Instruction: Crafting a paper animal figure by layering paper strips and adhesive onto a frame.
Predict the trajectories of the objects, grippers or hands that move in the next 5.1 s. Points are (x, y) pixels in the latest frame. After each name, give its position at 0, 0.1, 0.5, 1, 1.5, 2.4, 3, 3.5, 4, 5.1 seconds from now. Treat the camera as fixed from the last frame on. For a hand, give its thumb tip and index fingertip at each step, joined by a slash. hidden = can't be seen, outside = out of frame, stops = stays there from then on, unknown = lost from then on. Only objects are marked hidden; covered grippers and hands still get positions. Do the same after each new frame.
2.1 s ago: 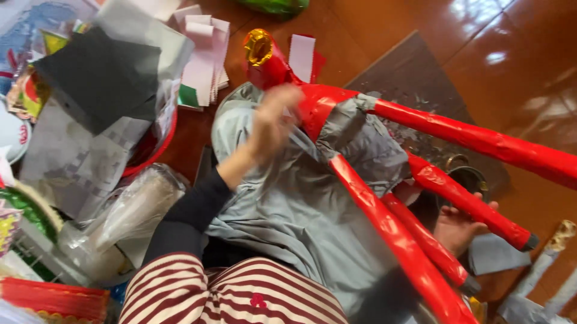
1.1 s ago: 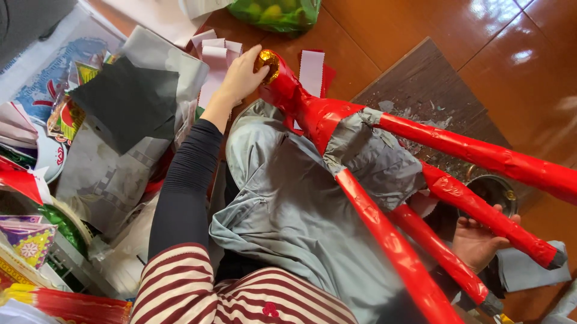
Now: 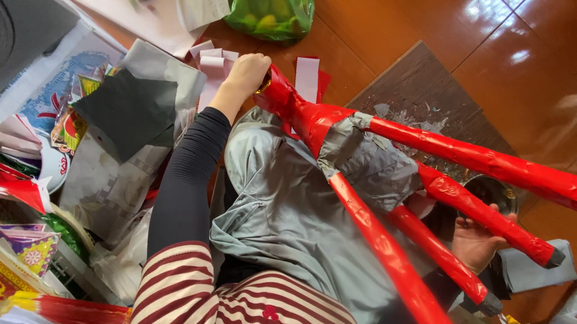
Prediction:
left hand: (262, 68)/(263, 68) (263, 67)/(265, 65) (264, 66)/(264, 65) (252, 75)/(254, 66) (250, 79)/(252, 65) (259, 65)/(258, 67) (267, 68)/(264, 64) (273, 80)/(266, 80) (269, 87)/(263, 73) (260, 67)/(258, 51)
right hand: (502, 243)/(509, 219) (503, 242)/(509, 220) (501, 238)/(508, 216) (503, 238)/(508, 216) (500, 235)/(505, 213) (503, 236)/(508, 215) (502, 237)/(509, 213) (503, 237)/(508, 214) (495, 234)/(500, 211) (498, 233)/(503, 210)

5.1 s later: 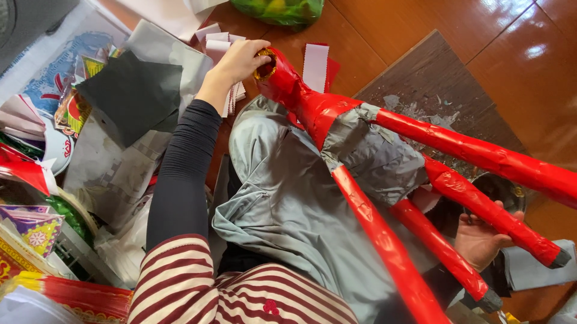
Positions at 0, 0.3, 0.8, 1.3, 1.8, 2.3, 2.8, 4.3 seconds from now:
red paper horse figure: (371, 153) (371, 152) (372, 152) (373, 151) (372, 151) (372, 151) (375, 148) (366, 105)
left hand: (269, 58)/(267, 41) (270, 56)/(269, 40) (273, 51)/(274, 42) (267, 63)/(258, 36) (266, 60)/(263, 40) (275, 48)/(276, 36) (290, 87)/(298, 48) (340, 142)/(359, 110)
right hand: (508, 240)/(515, 217) (508, 240)/(514, 217) (509, 240)/(515, 218) (510, 242)/(516, 219) (507, 240)/(515, 217) (506, 240)/(513, 217) (508, 238)/(514, 214) (544, 236)/(543, 193)

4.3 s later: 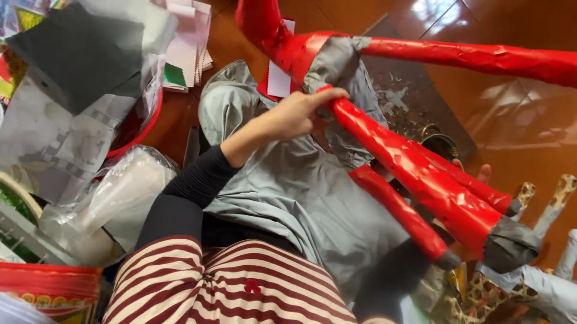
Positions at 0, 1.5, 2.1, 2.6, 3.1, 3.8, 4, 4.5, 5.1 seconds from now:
red paper horse figure: (347, 90) (413, 53) (414, 91) stops
red and white paper strip: hidden (368, 179) (370, 178) (322, 148) stops
wooden glue brush: hidden (453, 220) (453, 220) (453, 220) (436, 206) (363, 160) (358, 146) (337, 179) (356, 157)
left hand: (324, 124)/(344, 93) (293, 128)/(290, 127) (313, 157)/(315, 161) (310, 154)/(314, 156) (310, 158)/(315, 156) (309, 157)/(315, 156) (309, 158)/(314, 158) (311, 154)/(313, 157) (308, 153)/(311, 159)
right hand: (489, 203)/(486, 169) (364, 181)/(364, 188) (344, 173)/(345, 174) (400, 205)/(405, 202) (395, 212)/(402, 207) (343, 186)/(347, 173) (341, 175)/(342, 161) (318, 214)/(321, 203) (334, 186)/(340, 172)

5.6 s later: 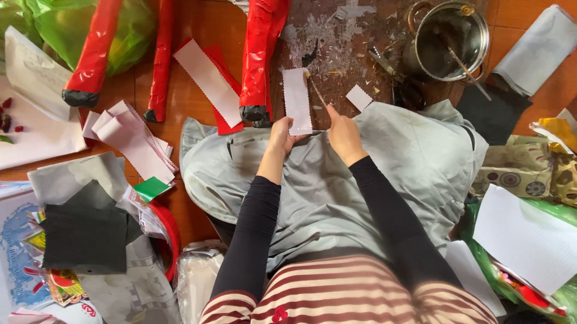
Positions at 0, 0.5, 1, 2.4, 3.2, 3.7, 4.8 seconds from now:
red paper horse figure: (260, 13) (260, 13) (260, 13) (260, 13) outside outside outside
red and white paper strip: (297, 101) (297, 102) (301, 104) (316, 108) (325, 126) (298, 176) (245, 4)
wooden glue brush: (317, 92) (313, 94) (456, 43) (429, 55) stops
left hand: (291, 118)/(299, 117) (291, 118)/(298, 117) (295, 118)/(306, 115) (305, 105)/(316, 106) outside (263, 89)/(230, 54) outside
right hand: (335, 124)/(329, 104) (329, 122)/(323, 103) (449, 83)/(452, 62) (335, 124)/(332, 121) (342, 125)/(339, 122) (322, 174)/(318, 170) outside

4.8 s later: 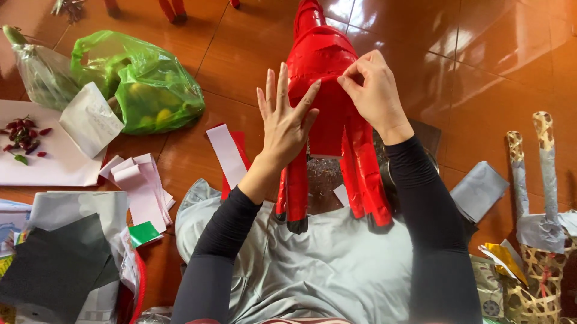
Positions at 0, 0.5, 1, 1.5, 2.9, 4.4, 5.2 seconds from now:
red paper horse figure: (323, 72) (321, 71) (321, 73) (330, 81) (329, 85) (322, 78) (327, 79)
red and white paper strip: (327, 117) (331, 118) (330, 123) (342, 128) (335, 129) (325, 115) (333, 115)
left hand: (315, 110)/(319, 83) (315, 108)/(320, 80) (315, 110)/(316, 80) (322, 123)/(285, 86) (324, 134)/(285, 90) (318, 129)/(284, 89) (321, 133)/(285, 91)
right hand: (341, 79)/(348, 78) (349, 84)/(349, 69) (336, 114)/(341, 80) (357, 169)/(386, 114) (332, 166)/(333, 163) (336, 109)/(331, 101) (339, 108)/(335, 96)

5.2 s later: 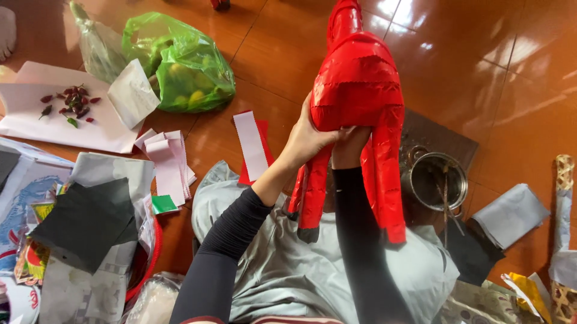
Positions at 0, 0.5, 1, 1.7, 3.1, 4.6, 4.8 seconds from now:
red paper horse figure: (357, 81) (355, 83) (354, 80) (355, 79) (358, 75) (358, 61) (391, 60)
left hand: (343, 133)/(313, 88) (330, 118)/(310, 91) (341, 124)/(300, 88) (320, 135)/(304, 112) (280, 184)/(287, 173) (305, 188)/(301, 172) (283, 169)/(273, 152)
right hand: (365, 110)/(362, 98) (356, 122)/(354, 112) (352, 125)/(353, 113) (333, 156)/(338, 135) (371, 210)/(368, 212) (341, 252)/(331, 215) (354, 230)/(365, 197)

